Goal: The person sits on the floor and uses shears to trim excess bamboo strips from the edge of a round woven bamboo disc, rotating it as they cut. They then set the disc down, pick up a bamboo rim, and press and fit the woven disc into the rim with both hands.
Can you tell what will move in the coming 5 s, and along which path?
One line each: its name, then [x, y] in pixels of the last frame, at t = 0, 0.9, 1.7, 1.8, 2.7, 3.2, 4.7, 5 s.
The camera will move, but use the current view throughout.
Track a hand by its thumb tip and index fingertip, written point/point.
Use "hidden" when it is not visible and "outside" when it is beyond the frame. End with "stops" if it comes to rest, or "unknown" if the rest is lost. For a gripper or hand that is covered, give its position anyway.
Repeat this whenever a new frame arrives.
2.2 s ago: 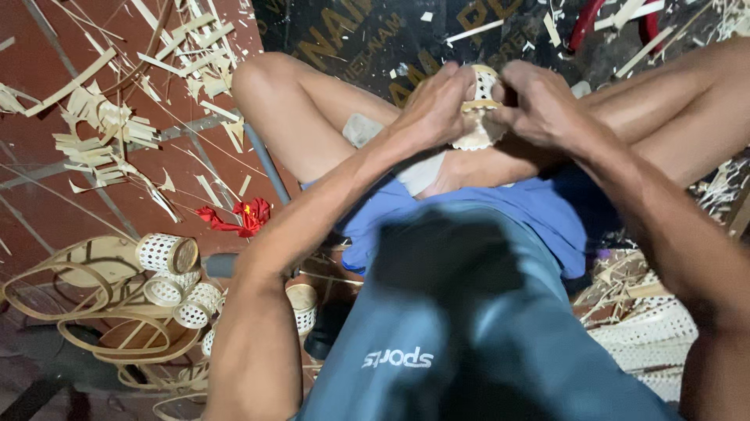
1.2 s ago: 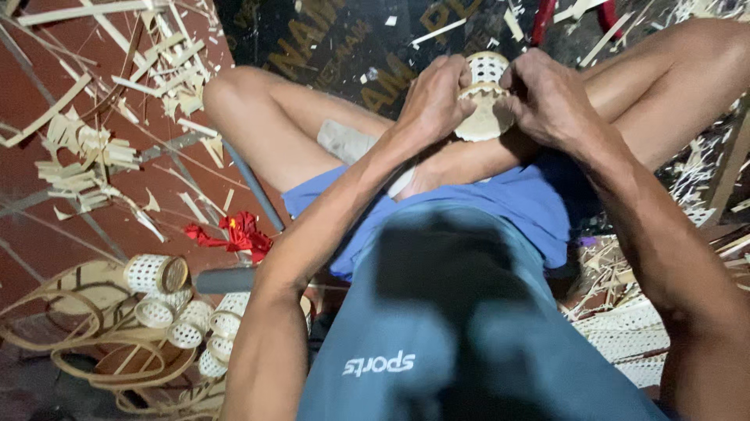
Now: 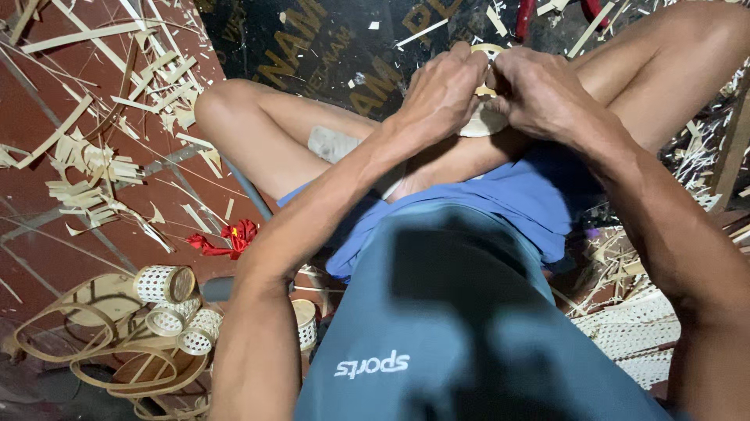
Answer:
small woven bamboo basket with disc base: [485, 91] [436, 104] [437, 105] [440, 104] [451, 107] [444, 100] [434, 69] [422, 51]
left hand: [475, 92]/[478, 74] [421, 100]/[415, 87] [429, 116]/[424, 100] [431, 113]/[423, 99] [443, 87]/[435, 76] [437, 83]/[423, 72] [422, 65]/[417, 45] [407, 26]/[411, 17]
right hand: [493, 99]/[502, 79] [458, 119]/[478, 93] [453, 109]/[457, 97] [455, 112]/[460, 98] [445, 90]/[451, 71] [450, 80]/[459, 65] [442, 48]/[452, 42] [427, 11]/[437, 18]

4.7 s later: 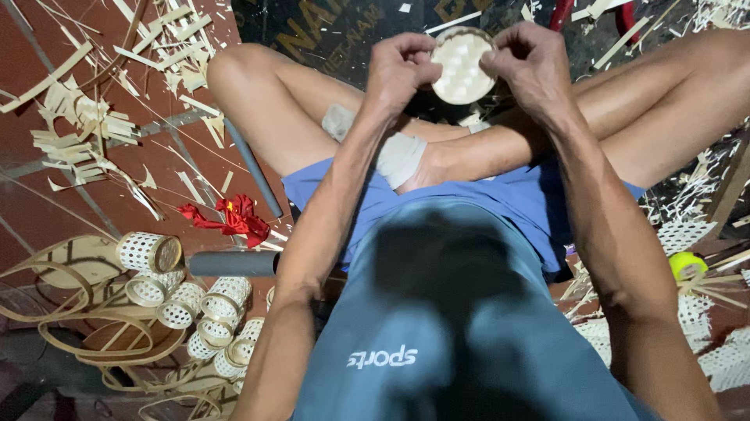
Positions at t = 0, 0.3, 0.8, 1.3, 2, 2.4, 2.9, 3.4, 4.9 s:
small woven bamboo basket with disc base: [462, 67] [450, 45] [454, 49] [453, 45] [470, 21] stops
thin bamboo strip: hidden hidden hidden hidden hidden hidden outside [602, 14] outside
left hand: [448, 61]/[445, 40] [439, 18]/[444, 9] [438, 48]/[429, 29] [433, 63]/[428, 46] [384, 87]/[384, 74] [383, 91]/[383, 80] [407, 75]/[406, 72] [397, 52]/[398, 52] outside
right hand: [472, 46]/[482, 41] [463, 6]/[471, 14] [469, 8]/outside [478, 18]/[478, 3] outside unknown

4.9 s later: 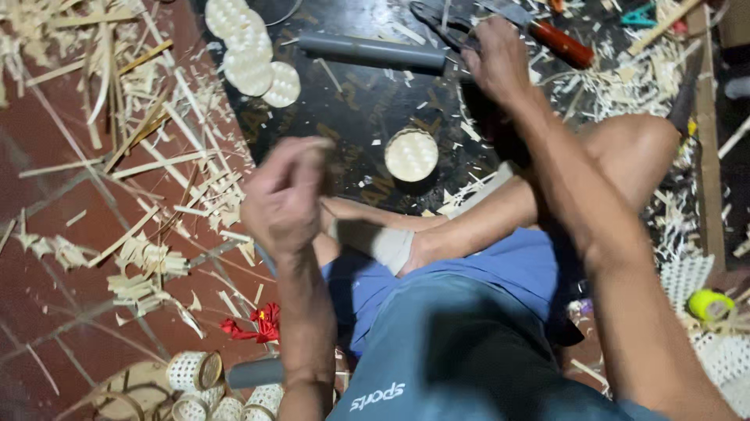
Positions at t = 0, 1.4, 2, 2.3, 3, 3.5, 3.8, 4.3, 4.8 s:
thin bamboo strip: [319, 144] [410, 140] [407, 173] [379, 166] [407, 147] [410, 153] [408, 155] [399, 172] [256, 150]
dark-handled pliers: [445, 26] [446, 158] [444, 191] [488, 147] [455, 151] [454, 162] [450, 171] [438, 184] [456, 111]
left hand: [316, 151]/[325, 146] [405, 147]/[407, 144] [399, 182]/[399, 183] [303, 211]/[308, 205] [392, 161]/[405, 144] [403, 165]/[406, 151] [402, 168]/[405, 159] [396, 179]/[397, 178] [253, 159]/[265, 145]
right hand: [454, 46]/[467, 24] [477, 188]/[472, 183] [471, 210]/[473, 203] [493, 182]/[497, 176] [485, 171]/[480, 156] [486, 178]/[487, 172] [482, 194]/[480, 190] [464, 204]/[467, 197] [466, 99]/[471, 90]

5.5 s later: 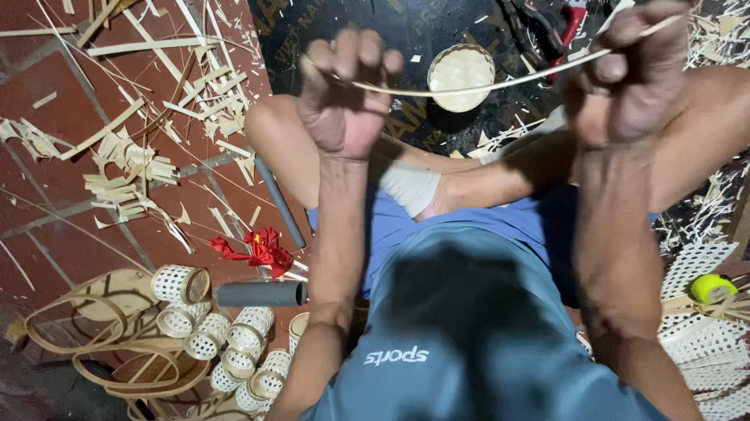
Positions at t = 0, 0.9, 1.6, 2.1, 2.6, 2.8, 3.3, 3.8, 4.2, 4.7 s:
thin bamboo strip: [498, 85] [460, 53] [461, 51] [465, 56] [459, 56] [458, 56] [460, 51] stops
left hand: [303, 64]/[326, 67] [444, 133]/[443, 124] [453, 109]/[447, 109] [444, 119]/[439, 117] [438, 121]/[435, 116] [437, 122]/[436, 116] [439, 118]/[438, 111] [446, 112]/[446, 105] [445, 111]/[446, 105] [433, 121]/[443, 110]
right hand: [664, 34]/[652, 17] [484, 136]/[483, 129] [480, 128]/[473, 117] [462, 125]/[459, 115] [477, 129]/[471, 120] [473, 125]/[471, 119] [471, 123]/[474, 116] [469, 118]/[471, 109] [462, 114]/[467, 109] [469, 118]/[470, 114]

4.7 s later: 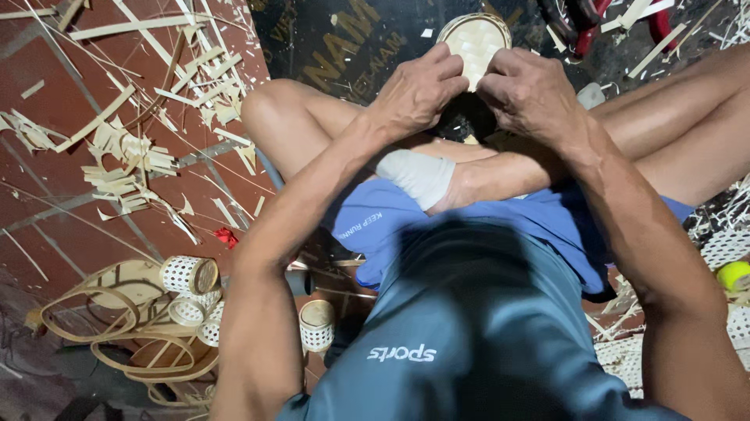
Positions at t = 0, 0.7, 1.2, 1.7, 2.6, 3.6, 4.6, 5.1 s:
left hand: [447, 100]/[458, 88] [456, 98]/[455, 90] [453, 103]/[456, 93] [449, 103]/[455, 91] [449, 101]/[461, 90] [458, 94]/[458, 86] [457, 97]/[461, 85] [459, 84]/[461, 74]
right hand: [487, 96]/[489, 91] [489, 95]/[495, 90] [502, 101]/[496, 95] [490, 99]/[493, 94] [501, 105]/[486, 93] [479, 90]/[479, 83] [482, 94]/[477, 84] [473, 83]/[477, 75]

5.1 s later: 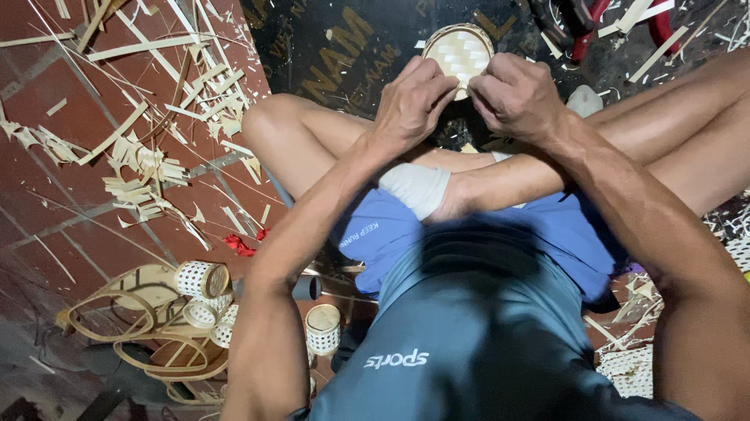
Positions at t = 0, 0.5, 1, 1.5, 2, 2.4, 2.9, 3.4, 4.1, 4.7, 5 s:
small woven bamboo basket with disc base: [458, 60] [459, 56] [459, 50] [458, 53] [465, 57] [462, 59] [465, 60] [463, 58] [475, 61] [471, 65] [467, 65]
thin bamboo strip: [458, 28] [458, 25] [455, 22] [453, 25] [462, 29] [460, 30] [463, 32] [461, 30] [500, 51] stops
left hand: [453, 92]/[455, 82] [455, 85]/[460, 69] [461, 78]/[462, 59] [457, 84]/[461, 64] [463, 95]/[469, 82] [458, 94]/[467, 82] [459, 104]/[466, 95] [460, 104]/[459, 93] [464, 103]/[453, 103] [452, 109]/[448, 102] [451, 110]/[449, 102]
right hand: [466, 91]/[469, 83] [464, 79]/[471, 75] [467, 69]/[468, 67] [463, 71]/[468, 69] [485, 92]/[492, 84] [477, 93]/[480, 85] [480, 92]/[476, 86] [485, 99]/[480, 92] [474, 109]/[489, 102] [477, 106]/[487, 102] [472, 109]/[483, 105]

